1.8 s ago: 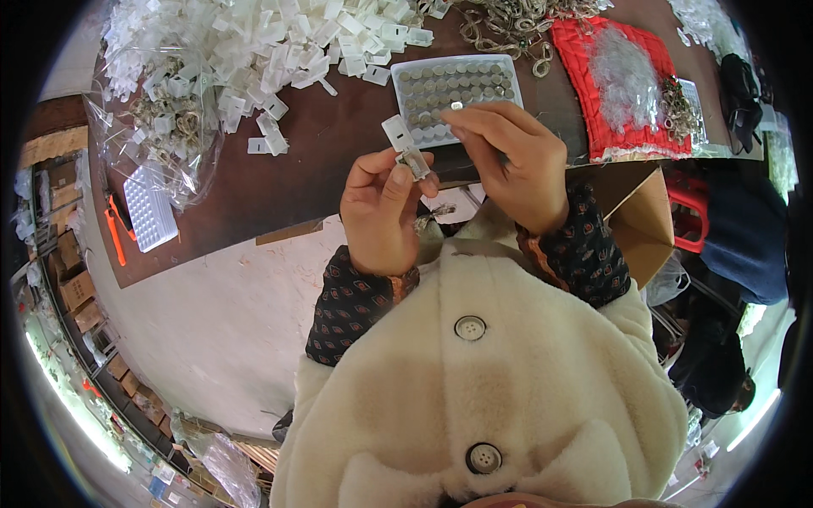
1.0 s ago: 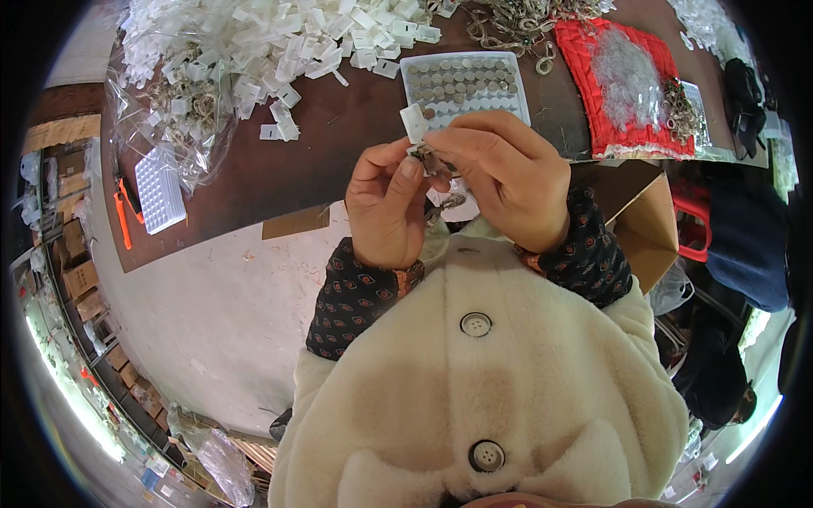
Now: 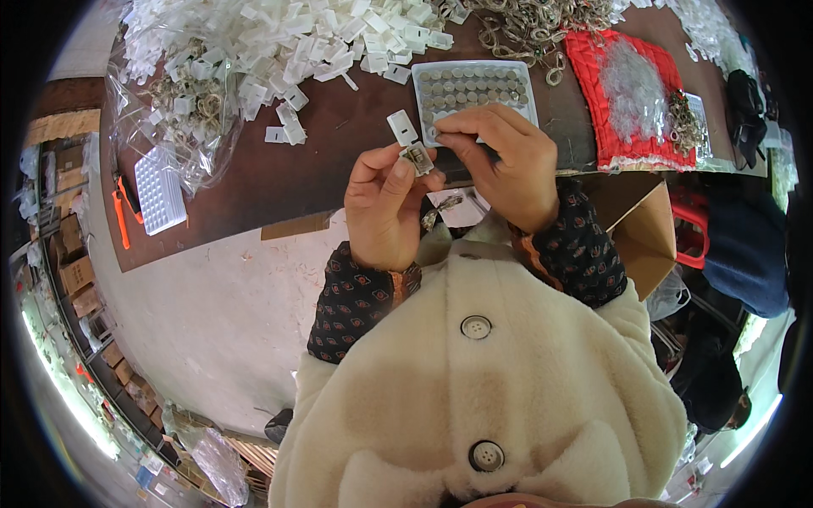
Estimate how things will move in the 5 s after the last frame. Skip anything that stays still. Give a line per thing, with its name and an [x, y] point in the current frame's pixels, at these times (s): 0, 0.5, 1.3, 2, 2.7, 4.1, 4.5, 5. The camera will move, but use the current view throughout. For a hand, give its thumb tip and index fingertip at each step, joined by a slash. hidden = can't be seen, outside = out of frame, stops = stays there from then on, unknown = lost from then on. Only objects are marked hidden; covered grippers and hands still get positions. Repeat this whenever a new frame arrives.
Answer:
white battery case with LED string: [410, 145] [426, 141] [479, 228] [481, 186] [505, 168] [493, 214] [494, 207] [471, 174]
left hand: [397, 166]/[396, 149] [412, 166]/[422, 152] [444, 218]/[462, 191] [461, 189]/[476, 180] [487, 167]/[489, 156] [478, 210]/[479, 190] [482, 206]/[482, 186] [458, 159]/[474, 145]
right hand: [452, 137]/[447, 122] [455, 181]/[451, 161] [498, 245]/[501, 242] [536, 193]/[540, 171] [608, 156]/[612, 153] [520, 215]/[519, 206] [510, 210]/[516, 196] [552, 63]/[556, 48]

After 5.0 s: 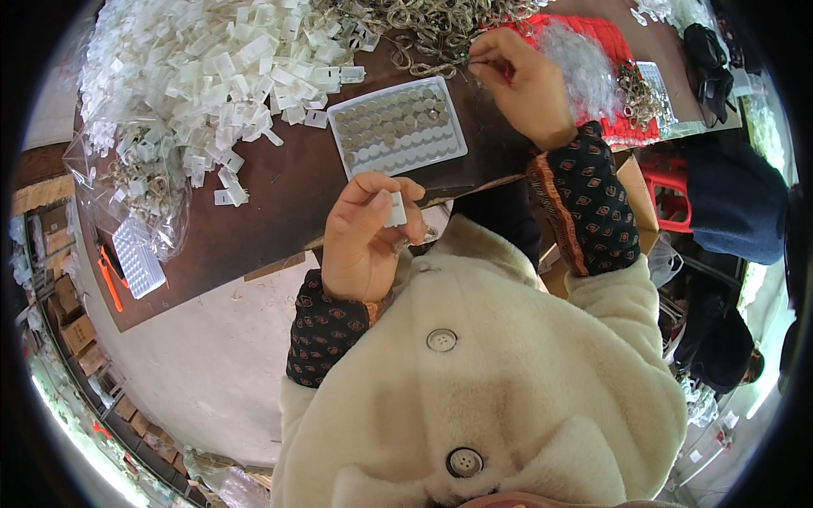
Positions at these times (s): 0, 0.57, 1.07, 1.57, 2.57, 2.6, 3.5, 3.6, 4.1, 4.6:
white battery case with LED string: [394, 210] [328, 222] [279, 233] [280, 238] [281, 251] [282, 253] [305, 276] [305, 274] [306, 269] [315, 273]
white hinged battery case: [224, 197] [224, 197] [224, 197] [219, 196] [316, 226] [313, 227] [320, 231] [318, 229] [311, 216] [329, 169]
coiled LED wire with circuit board: [473, 62] [442, 203] [390, 213] [381, 220] [350, 224] [349, 223] [408, 284] [403, 287] [386, 280] [390, 280]
left hand: [377, 198]/[394, 178] [413, 192]/[421, 176] [299, 210]/[278, 197] [237, 195]/[216, 199] [337, 230]/[312, 210] [340, 230]/[312, 210] [352, 247]/[316, 233] [351, 247]/[315, 235] [329, 235]/[301, 224] [335, 201]/[334, 178]
right hand: [475, 67]/[475, 51] [457, 204]/[450, 183] [411, 214]/[399, 203] [403, 219]/[388, 213] [372, 215]/[356, 208] [371, 216]/[357, 209] [383, 255]/[355, 243] [376, 258]/[350, 246] [366, 250]/[339, 232] [377, 209]/[353, 201]

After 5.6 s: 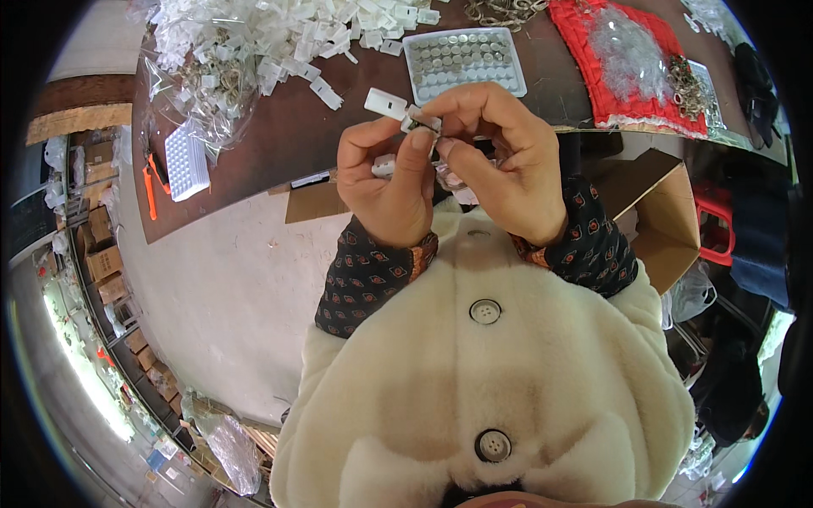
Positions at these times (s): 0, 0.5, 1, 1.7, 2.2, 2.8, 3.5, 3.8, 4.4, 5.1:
white battery case with LED string: [384, 166] [382, 153] [379, 147] [378, 160] [381, 165] [373, 155] hidden hidden [390, 147] hidden
white hinged battery case: [404, 112] [398, 103] [394, 97] [393, 107] [401, 115] [392, 107] [407, 108] [414, 107] [422, 103] [427, 102]
coiled LED wire with circuit board: [450, 175] [448, 159] [441, 152] [444, 164] [449, 164] [440, 164] [443, 154] [449, 152] [445, 157] [450, 162]
left hand: [414, 136]/[391, 126] [405, 124]/[388, 114] [403, 120]/[389, 113] [403, 133]/[380, 123] [419, 139]/[385, 130] [391, 129]/[381, 121] [396, 126]/[398, 115] [401, 126]/[404, 113] [418, 130]/[414, 111] [415, 129]/[416, 115]
right hand: [448, 147]/[432, 112] [439, 128]/[437, 85] [437, 125]/[438, 80] [436, 135]/[434, 93] [442, 137]/[434, 90] [428, 143]/[434, 94] [494, 60]/[484, 45] [491, 65]/[486, 52] [457, 120]/[440, 108] [457, 113]/[439, 102]

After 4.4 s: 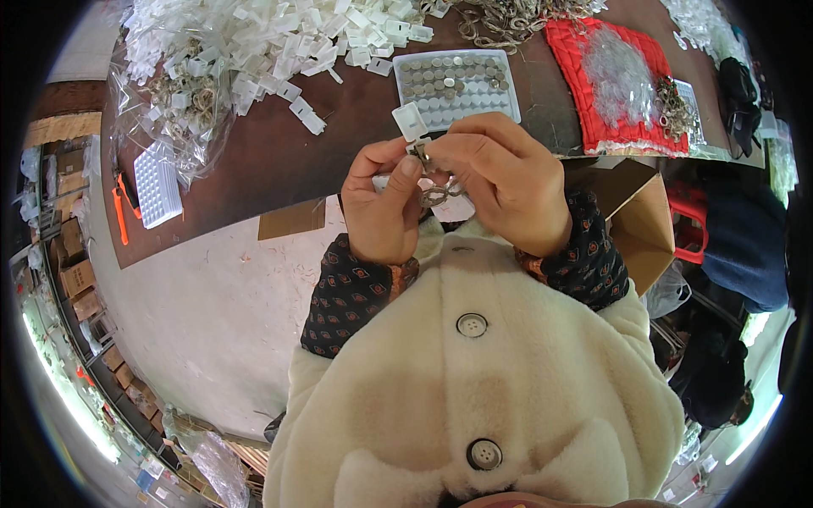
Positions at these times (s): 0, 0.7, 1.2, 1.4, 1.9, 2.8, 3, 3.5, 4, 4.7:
white hinged battery case: [415, 135] [419, 132] [405, 137] [408, 133] [409, 124] [422, 154] [387, 141] [450, 154] [436, 177] [425, 161]
coiled LED wire with circuit board: [440, 194] [443, 197] [429, 191] [433, 179] [426, 178] [414, 192] [397, 189] [441, 208] [434, 228] [436, 212]
left hand: [411, 165]/[406, 143] [406, 161]/[407, 145] [403, 161]/[402, 149] [397, 144]/[401, 139] [398, 137]/[402, 129] [398, 148]/[403, 142] [364, 135]/[381, 143] [421, 165]/[432, 165] [404, 186]/[411, 175] [412, 167]/[436, 152]
right hand: [456, 159]/[441, 148] [455, 150]/[439, 140] [475, 109]/[452, 82] [466, 111]/[450, 95] [434, 138]/[430, 129] [451, 147]/[440, 117] [625, 86]/[643, 58] [472, 159]/[450, 142] [457, 163]/[452, 144] [451, 178]/[447, 169]

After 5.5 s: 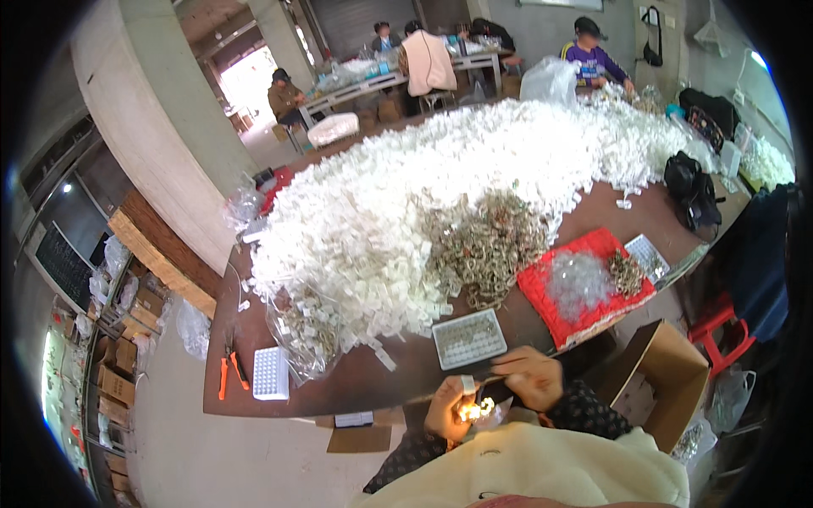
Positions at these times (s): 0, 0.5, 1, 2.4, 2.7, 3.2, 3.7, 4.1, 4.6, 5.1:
white hinged battery case: [467, 384] [478, 401] [483, 409] [472, 403] hidden hidden hidden [457, 412] [462, 406] [470, 401]
coiled LED wire with circuit board: [475, 410] [481, 426] [482, 434] [473, 431] hidden hidden hidden [465, 433] [467, 426] [472, 422]
left hand: [471, 393]/[473, 388] [466, 397]/[473, 398] [472, 405]/[480, 408] [463, 404]/[468, 407] [465, 398]/[472, 397] [468, 395]/[475, 392] [468, 398]/[476, 394] [447, 415]/[454, 410] [453, 404]/[458, 404] [464, 398]/[468, 397]
right hand: [511, 376]/[501, 372] [502, 395]/[500, 402] [502, 401]/[488, 399] [475, 395]/[469, 380] [402, 402]/[376, 382] outside outside [513, 384]/[504, 376] [570, 319]/[569, 309] [567, 311]/[568, 305]

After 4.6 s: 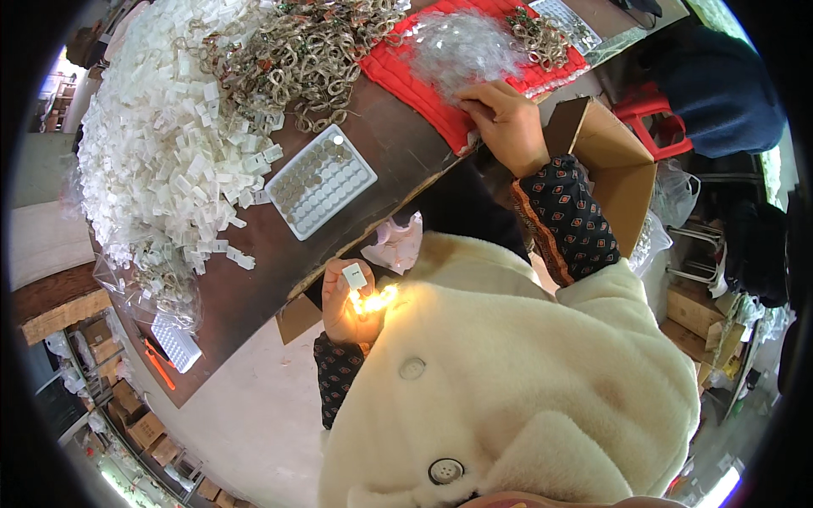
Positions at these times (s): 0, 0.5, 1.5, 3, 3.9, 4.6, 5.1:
white battery case with LED string: hidden hidden hidden [280, 312] [271, 287] [297, 283] [274, 288]
white hinged battery case: [354, 276] [364, 262] [358, 275] [278, 298] [269, 272] [300, 266] [272, 274]
white hinged battery case: [240, 258] [240, 258] [240, 258] [274, 277] [271, 250] [317, 233] [276, 242]
coiled LED wire with circuit board: [373, 301] [378, 289] [374, 291] hidden [311, 282] hidden hidden
coiled LED wire with circuit board: hidden hidden hidden hidden [258, 41] [295, 213] [297, 274]
left hand: [341, 281]/[349, 274] [352, 261]/[358, 257] [348, 262]/[346, 245] [278, 287]/[274, 265] [270, 264]/[269, 241] [321, 257]/[311, 244] [283, 251]/[270, 235]
right hand: [467, 106]/[462, 93] [458, 95]/[458, 87] [374, 289]/[357, 286] [282, 277]/[274, 270] [268, 36]/[259, 33] [304, 218]/[291, 205] [291, 252]/[274, 247]

